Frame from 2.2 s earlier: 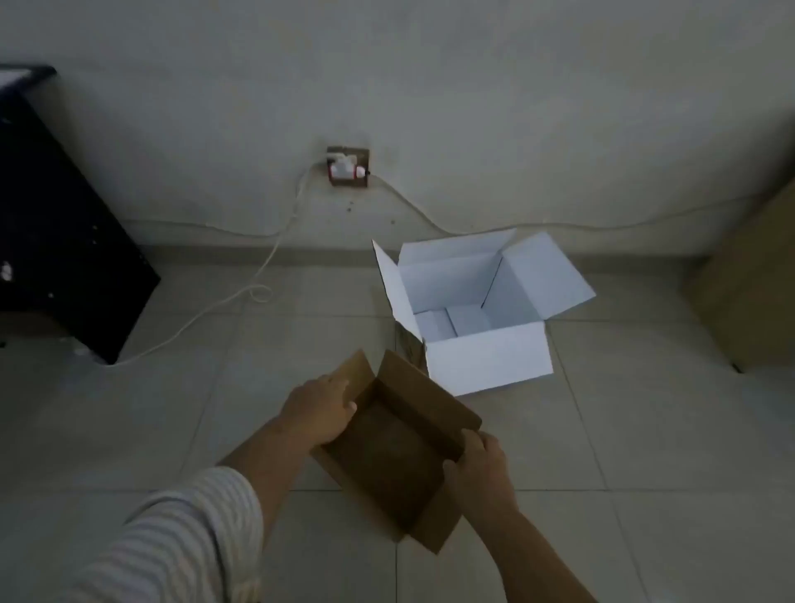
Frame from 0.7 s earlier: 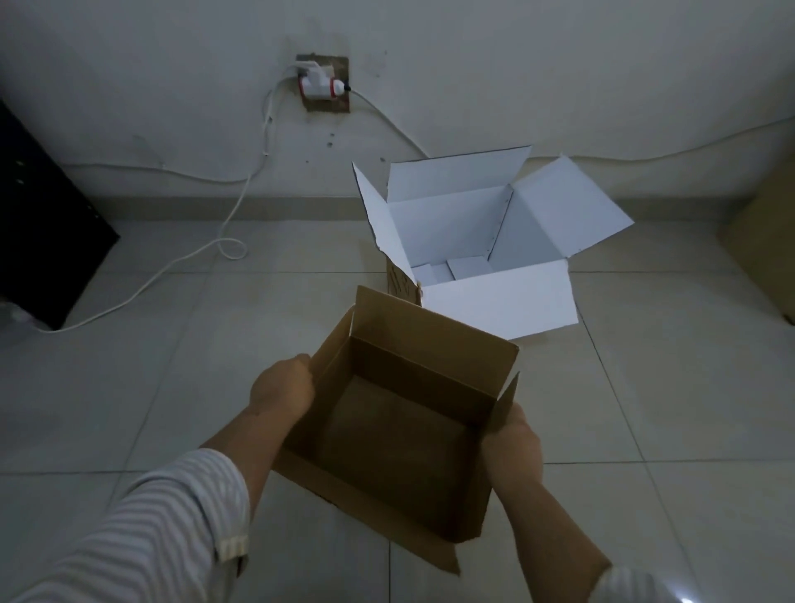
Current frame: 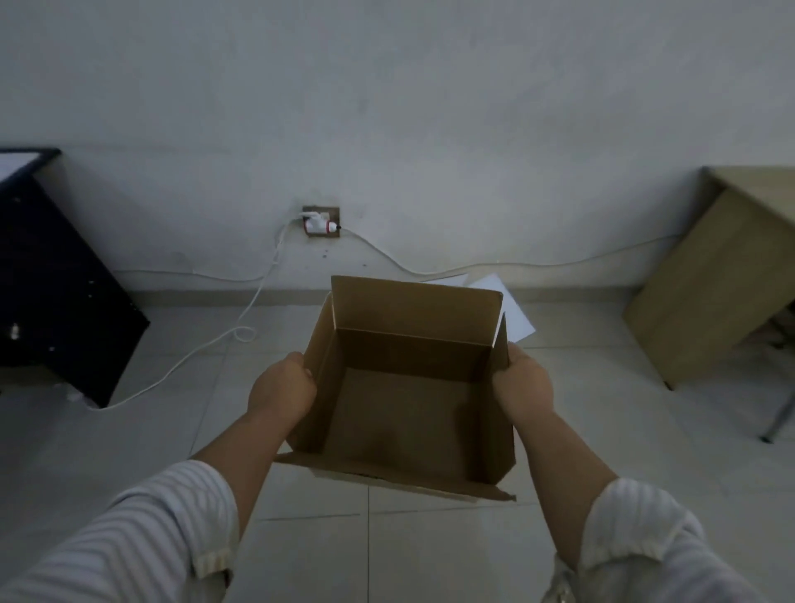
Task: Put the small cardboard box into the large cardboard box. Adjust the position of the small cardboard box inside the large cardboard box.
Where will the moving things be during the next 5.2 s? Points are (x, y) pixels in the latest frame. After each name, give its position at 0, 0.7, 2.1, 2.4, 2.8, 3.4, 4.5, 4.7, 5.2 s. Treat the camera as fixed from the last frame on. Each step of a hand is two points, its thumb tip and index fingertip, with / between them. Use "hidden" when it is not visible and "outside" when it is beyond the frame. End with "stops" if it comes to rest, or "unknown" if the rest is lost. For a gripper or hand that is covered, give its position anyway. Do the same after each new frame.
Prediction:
small brown cardboard box: (405, 392) (480, 307) (439, 334) (436, 339) (438, 339) (436, 339) (465, 334) (465, 335) (499, 336)
large white-lined cardboard box: (494, 301) (494, 301) (494, 301) (494, 301) (494, 301) (492, 344) (504, 343) (500, 344) (546, 351)
left hand: (302, 367)/(301, 369) (404, 310)/(400, 313) (394, 351)/(394, 353) (407, 357)/(402, 350) (427, 357)/(409, 355) (434, 375)/(420, 369) (454, 366)/(444, 364) (454, 367)/(445, 365) (488, 366)/(478, 364)
right hand: (507, 372)/(494, 354) (538, 286)/(530, 264) (474, 324)/(472, 310) (472, 343)/(466, 326) (462, 352)/(459, 342) (459, 368)/(461, 365) (486, 367)/(486, 363) (483, 366)/(487, 366) (518, 365)/(519, 364)

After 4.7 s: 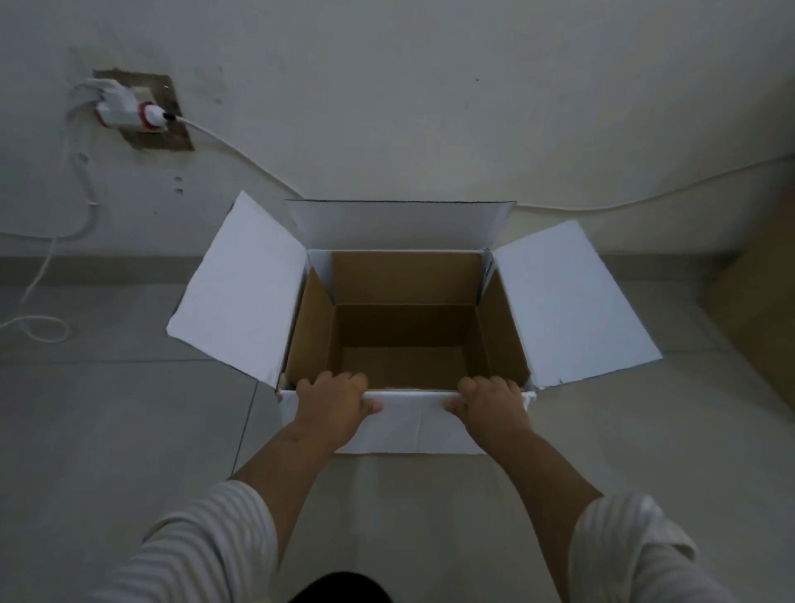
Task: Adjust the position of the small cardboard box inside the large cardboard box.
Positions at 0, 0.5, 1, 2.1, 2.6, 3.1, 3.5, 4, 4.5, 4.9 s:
small brown cardboard box: (407, 323) (496, 328) (619, 323) (695, 278) (722, 283) (751, 281) (761, 267) (754, 251) (745, 239) (748, 239)
large white-lined cardboard box: (407, 334) (492, 338) (611, 335) (684, 291) (711, 294) (741, 294) (752, 280) (746, 264) (738, 252) (741, 253)
left hand: (379, 396)/(362, 393) (459, 394)/(438, 388) (576, 383)/(549, 378) (659, 345)/(632, 344) (685, 348)/(657, 343) (712, 338)/(685, 337) (723, 319)/(698, 319) (717, 299)/(693, 299) (708, 284)/(687, 283) (710, 286)/(686, 283)
right hand: (446, 396)/(459, 393) (528, 394)/(532, 389) (645, 384)/(637, 375) (727, 335)/(723, 345) (742, 355)/(743, 347) (765, 330)/(756, 328) (775, 312)/(771, 314) (771, 296)/(765, 299) (768, 276)/(757, 282) (769, 277)/(757, 282)

